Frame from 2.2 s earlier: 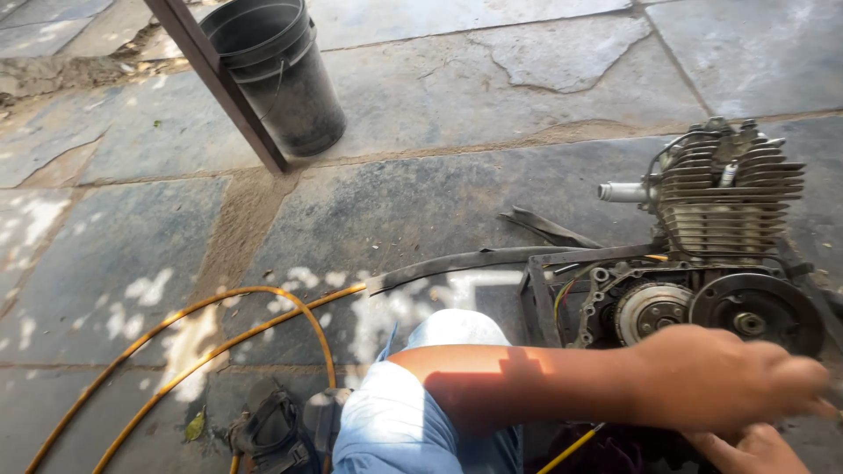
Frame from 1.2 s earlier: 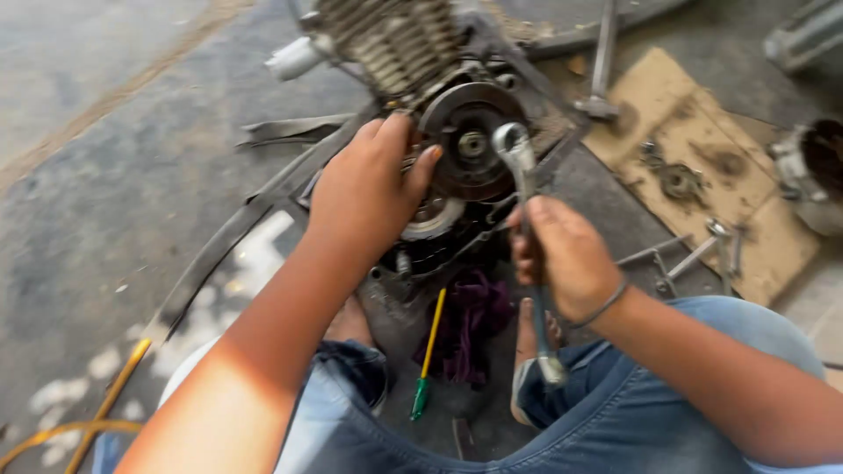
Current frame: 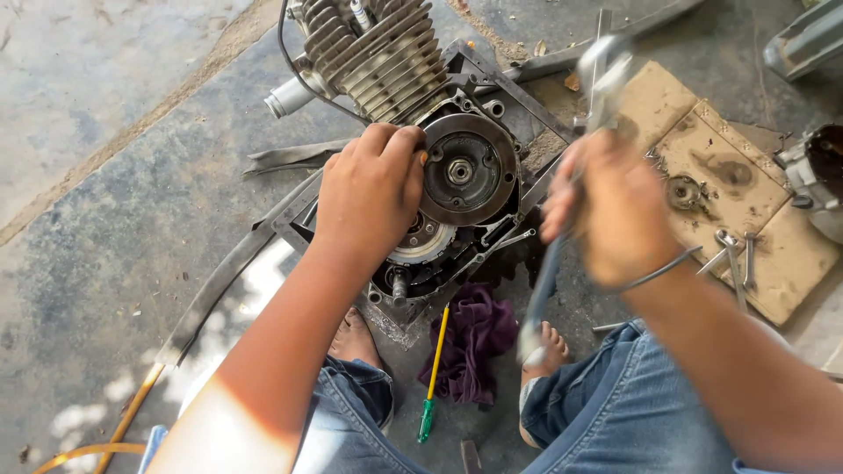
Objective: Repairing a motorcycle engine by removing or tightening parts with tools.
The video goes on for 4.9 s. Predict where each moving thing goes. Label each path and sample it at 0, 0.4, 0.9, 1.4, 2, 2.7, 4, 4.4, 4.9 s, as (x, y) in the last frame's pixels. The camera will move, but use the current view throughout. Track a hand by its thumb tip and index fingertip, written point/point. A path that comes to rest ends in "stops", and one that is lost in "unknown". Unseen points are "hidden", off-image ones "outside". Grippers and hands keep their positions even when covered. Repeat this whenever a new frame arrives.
long silver ring spanner: (569, 204) (493, 285) (607, 179) (593, 191) (580, 204) (589, 217) (534, 217) (507, 210) (512, 220)
left hand: (421, 159)/(420, 134) (416, 159)/(406, 127) (430, 173)/(416, 133) (449, 195)/(476, 165) (465, 167)/(464, 147) (473, 169)/(448, 154) (450, 167)/(435, 154) (466, 157)/(451, 138) (432, 133)/(420, 106)
right hand: (596, 135)/(573, 166) (455, 206)/(456, 236) (511, 174)/(551, 186) unknown

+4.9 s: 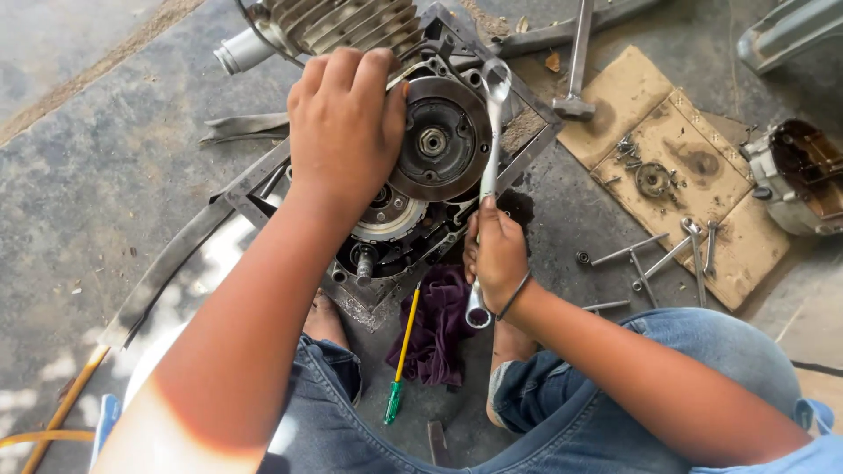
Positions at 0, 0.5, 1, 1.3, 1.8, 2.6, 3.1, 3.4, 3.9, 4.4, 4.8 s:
long silver ring spanner: (489, 192) (481, 183) (488, 190) (487, 192) (479, 194) (480, 194) (505, 189) (506, 184) (455, 239) (536, 212) (522, 191)
left hand: (401, 89)/(388, 56) (401, 96)/(390, 65) (431, 167)/(454, 148) (430, 158)/(448, 143) (427, 157)/(442, 131) (445, 163)/(433, 117) (425, 145)/(412, 105) (418, 125)/(404, 91) (271, 41)/(252, 20) (431, 156)/(449, 135) (423, 159)/(440, 139)
right hand: (492, 197)/(475, 233) (479, 201)/(471, 237) (486, 202)/(477, 237) (488, 202)/(480, 239) (481, 202)/(479, 243) (483, 196)/(473, 236) (504, 213)/(512, 223) (498, 208)/(509, 219) (467, 258)/(482, 258) (532, 240)/(535, 243) (526, 220)/(522, 235)

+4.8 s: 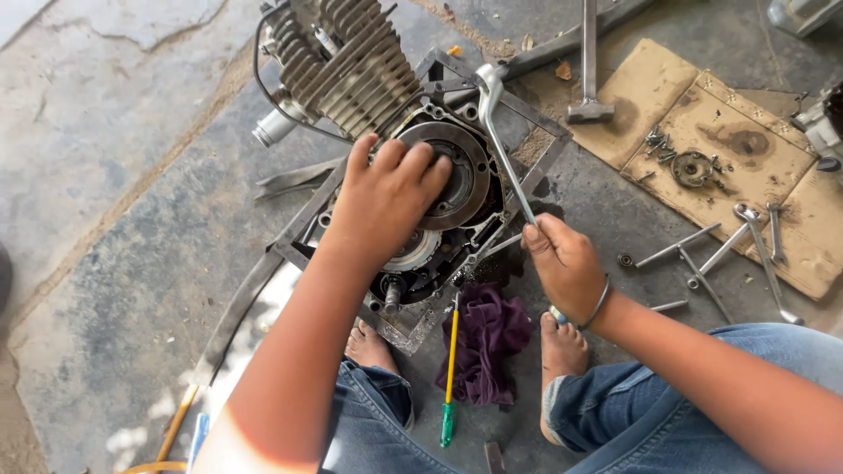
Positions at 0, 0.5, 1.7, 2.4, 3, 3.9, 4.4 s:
long silver ring spanner: (523, 204) (487, 260) (565, 105) (608, 172) (582, 187) (518, 180) (488, 225)
left hand: (424, 186)/(437, 168) (445, 182)/(431, 168) (406, 174)/(392, 143) (447, 167)/(438, 149) (455, 172)/(439, 146) (417, 181)/(430, 136) (429, 211)/(440, 155)
right hand: (528, 230)/(530, 245) (485, 281)/(470, 270) (505, 158)/(529, 123) (603, 72)/(591, 101) (558, 135)/(554, 161) (526, 207)/(513, 196) (488, 246)/(485, 231)

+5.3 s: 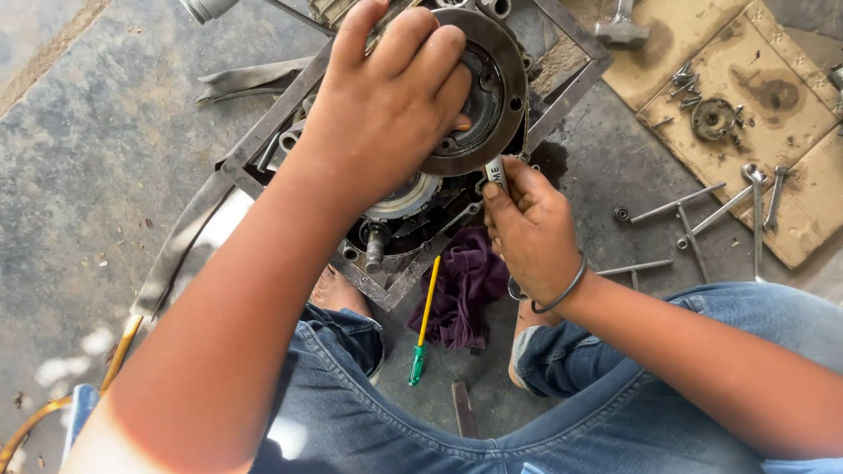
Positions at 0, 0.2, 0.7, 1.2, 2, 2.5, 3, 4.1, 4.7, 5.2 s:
long silver ring spanner: (494, 165) (493, 161) (514, 142) (519, 135) (519, 138) (523, 136) (519, 141) (512, 164) stops
round dark metal flywheel: (448, 92) (446, 90) (470, 73) (478, 69) (485, 77) (488, 78) (483, 81) (466, 103) (479, 98) (458, 117)
steel hex nut: hidden hidden hidden hidden hidden hidden hidden (288, 148) (259, 174) (248, 198)
left hand: (446, 115)/(445, 71) (451, 120)/(436, 86) (466, 97)/(481, 56) (467, 89)/(488, 73) (476, 92)/(480, 77) (465, 92)/(493, 67) (473, 100)/(485, 78) (296, 141)/(273, 134) (275, 179)/(245, 143) (417, 82)/(392, 72)
right hand: (485, 186)/(480, 166) (485, 183)/(479, 160) (510, 165)/(503, 149) (511, 154)/(503, 146) (509, 154)/(507, 136) (514, 154)/(514, 141) (514, 166)/(513, 152) (509, 193)/(504, 184) (507, 185)/(508, 179) (499, 171)/(503, 162)

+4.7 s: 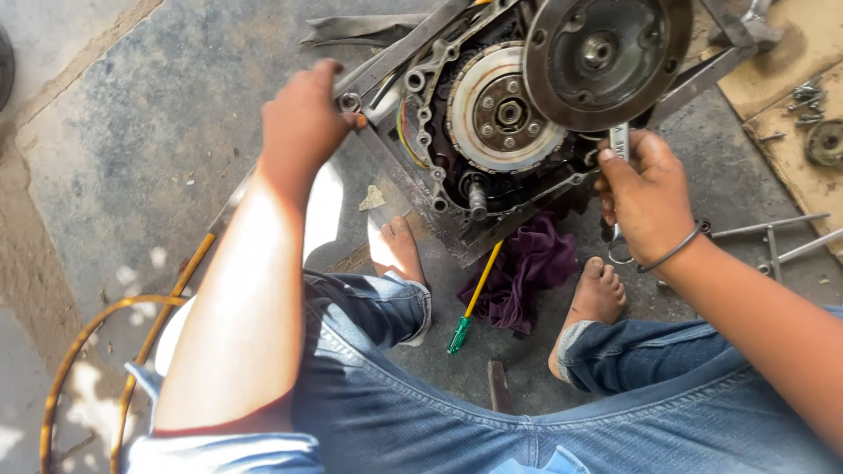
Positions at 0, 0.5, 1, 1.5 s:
long silver ring spanner: (619, 132) (623, 129) (671, 98) (697, 123)
round dark metal flywheel: (606, 47) (591, 57) (611, 23) (637, 191)
steel hex nut: (349, 101) (378, 96) stops
left hand: (357, 114)/(336, 71) (559, 9)/outside outside (623, 120)/(612, 115)
right hand: (604, 154)/(604, 149) (607, 134)/(610, 126) (637, 106)/(641, 64) (690, 192)/(702, 177)

